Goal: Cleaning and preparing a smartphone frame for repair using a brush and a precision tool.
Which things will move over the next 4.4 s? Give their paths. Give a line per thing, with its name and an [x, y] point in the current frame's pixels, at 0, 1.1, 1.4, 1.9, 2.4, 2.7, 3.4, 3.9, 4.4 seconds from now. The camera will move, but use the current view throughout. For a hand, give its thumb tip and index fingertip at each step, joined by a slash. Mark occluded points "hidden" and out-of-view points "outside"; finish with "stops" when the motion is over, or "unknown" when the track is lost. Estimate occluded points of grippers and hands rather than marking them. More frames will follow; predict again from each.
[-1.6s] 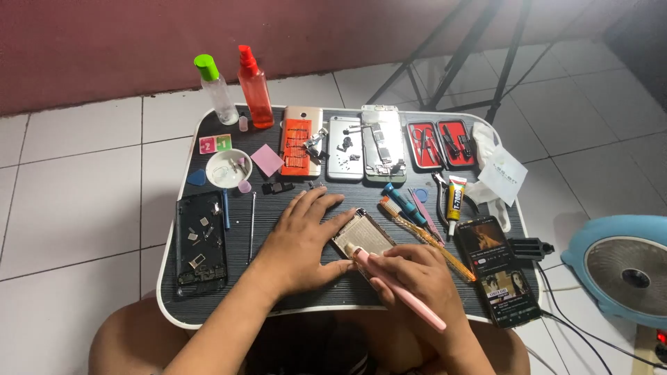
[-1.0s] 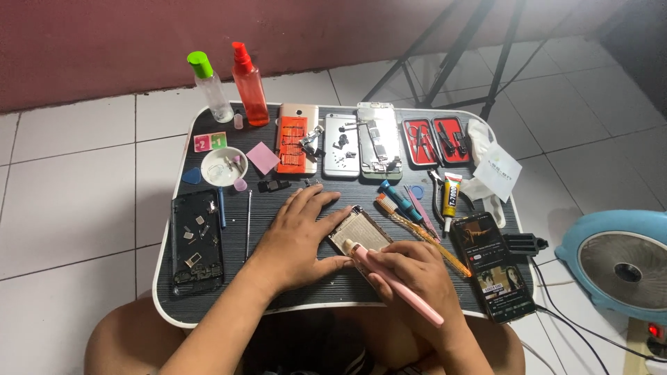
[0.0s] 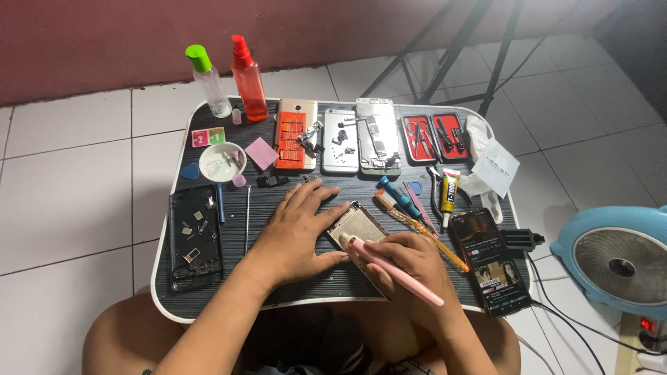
pink pen-shaped rotary tool: [391, 270] [394, 279] [394, 280] [452, 262] [372, 338] [339, 320] [330, 322] [339, 316] [356, 309]
orange toothbrush: [421, 230] [421, 230] [421, 230] [421, 230] [421, 230] [421, 230] [425, 235] [405, 290] [410, 279]
empty metal smartphone frame: [365, 247] [365, 248] [366, 249] [372, 259] stops
left hand: [346, 255]/[346, 202] [348, 260]/[344, 207] [347, 260]/[346, 206] [350, 271]/[347, 206] [335, 304]/[357, 285] [326, 311]/[348, 288] [319, 325]/[336, 289] [347, 294]/[358, 257] [360, 304]/[372, 264]
right hand: [367, 272]/[368, 248] [369, 279]/[373, 259] [370, 279]/[372, 258] [443, 265]/[424, 237] [360, 351]/[357, 313] [322, 348]/[350, 304] [441, 245]/[448, 242] [435, 317]/[429, 310] [437, 301]/[435, 295]

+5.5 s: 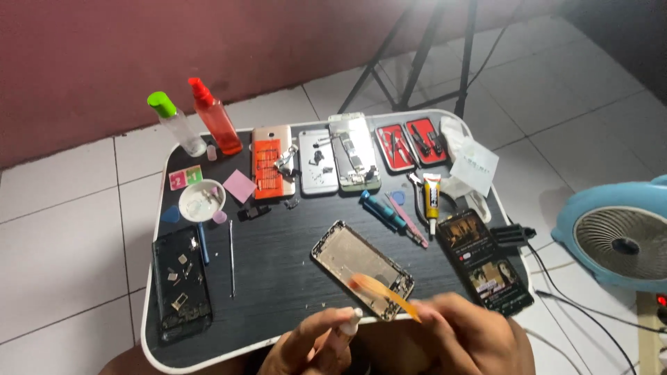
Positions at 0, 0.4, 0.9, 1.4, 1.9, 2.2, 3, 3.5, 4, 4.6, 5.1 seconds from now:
pink pen-shaped rotary tool: [333, 346] [355, 339] [336, 337] [342, 326] [332, 324] [328, 316] [320, 231] [319, 231] [314, 230] [348, 318] [343, 313]
orange toothbrush: [398, 301] [426, 298] [405, 294] [402, 290] [395, 305] [403, 276] [376, 285] [361, 289] [407, 250] stops
left hand: [342, 348]/[352, 319] [354, 356]/[366, 331] [355, 352]/[352, 320] [352, 338]/[348, 305] [342, 316]/[347, 284] [338, 313]/[342, 284] [326, 272]/[320, 179] [325, 274]/[311, 176] [329, 283]/[313, 180] [327, 305]/[361, 286] [350, 301]/[364, 303]
right hand: [425, 313]/[413, 321] [408, 337]/[394, 296] [365, 335]/[365, 321] [364, 327]/[368, 314] [412, 311]/[404, 318] [417, 293]/[412, 280] [391, 307]/[380, 281] [373, 300]/[360, 278] [420, 273]/[419, 253] [354, 324]/[342, 306] [362, 344]/[362, 314]

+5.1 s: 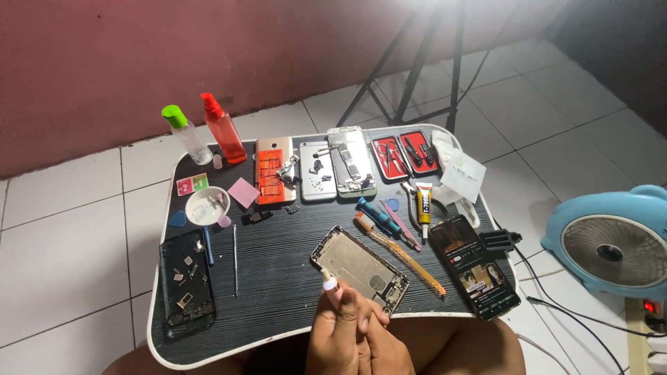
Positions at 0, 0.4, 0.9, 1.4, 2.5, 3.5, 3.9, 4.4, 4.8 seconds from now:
pink pen-shaped rotary tool: [340, 307] [337, 313] [410, 291] [385, 287] stops
left hand: [346, 294]/[358, 296] [298, 273]/[326, 279] [350, 269]/[334, 221] [351, 283]/[330, 219] [348, 290]/[328, 223] [342, 285]/[328, 223] [348, 286]/[329, 223] [346, 285]/[330, 222] [342, 282]/[331, 223]
right hand: [358, 339]/[358, 310] [350, 373]/[351, 313] [386, 283]/[386, 269] [360, 291]/[357, 271] [352, 290]/[347, 274] [361, 293]/[342, 274] [369, 298]/[342, 274] stops

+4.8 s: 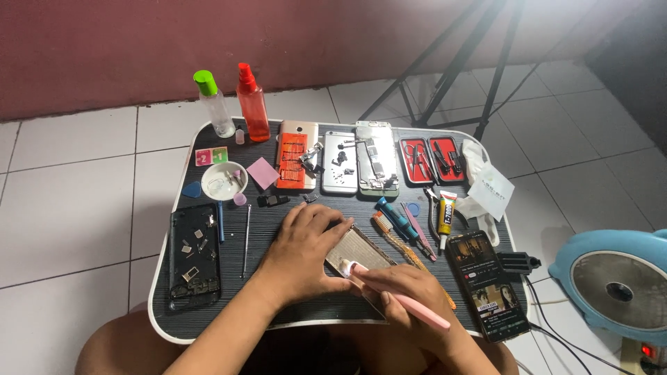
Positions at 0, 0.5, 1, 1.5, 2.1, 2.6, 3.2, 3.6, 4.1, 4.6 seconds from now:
pink pen-shaped rotary tool: [395, 296] [394, 295] [395, 296] [398, 296] [400, 295] [401, 293] [401, 294] [402, 298] [408, 298] [399, 298]
left hand: [352, 282]/[350, 220] [359, 286]/[349, 219] [360, 289]/[349, 219] [360, 290]/[349, 219] [361, 293]/[350, 221] stops
right hand: [380, 304]/[359, 275] [377, 299]/[361, 274] [380, 300]/[364, 274] [383, 298]/[365, 273] [382, 299]/[367, 271] [385, 297]/[367, 270] [385, 298]/[369, 269] [384, 299]/[368, 271] [392, 300]/[369, 275] [381, 297]/[381, 275]

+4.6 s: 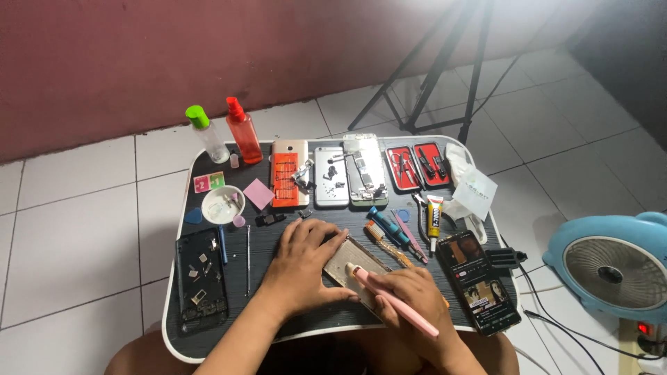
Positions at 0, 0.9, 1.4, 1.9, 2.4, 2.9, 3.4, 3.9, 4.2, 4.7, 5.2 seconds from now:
right hand: [375, 301]/[374, 280] [381, 298]/[379, 277] [384, 297]/[382, 276] stops

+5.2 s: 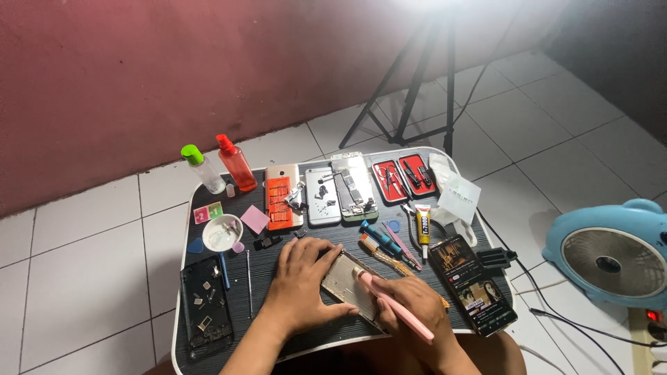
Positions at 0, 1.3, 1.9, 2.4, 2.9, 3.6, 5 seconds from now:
pink pen-shaped rotary tool: [394, 304] [359, 317] [361, 315] [364, 315] [368, 314] [366, 317] [373, 314]
left hand: [358, 313]/[338, 246] [340, 309]/[319, 255] [336, 307]/[324, 265] [338, 309]/[330, 283] [339, 309]/[326, 284] stops
right hand: [376, 305]/[375, 283] [345, 313]/[350, 292] [348, 311]/[354, 289] [352, 311]/[355, 289] [358, 311]/[362, 290] [356, 313]/[359, 293] [362, 309]/[368, 288]

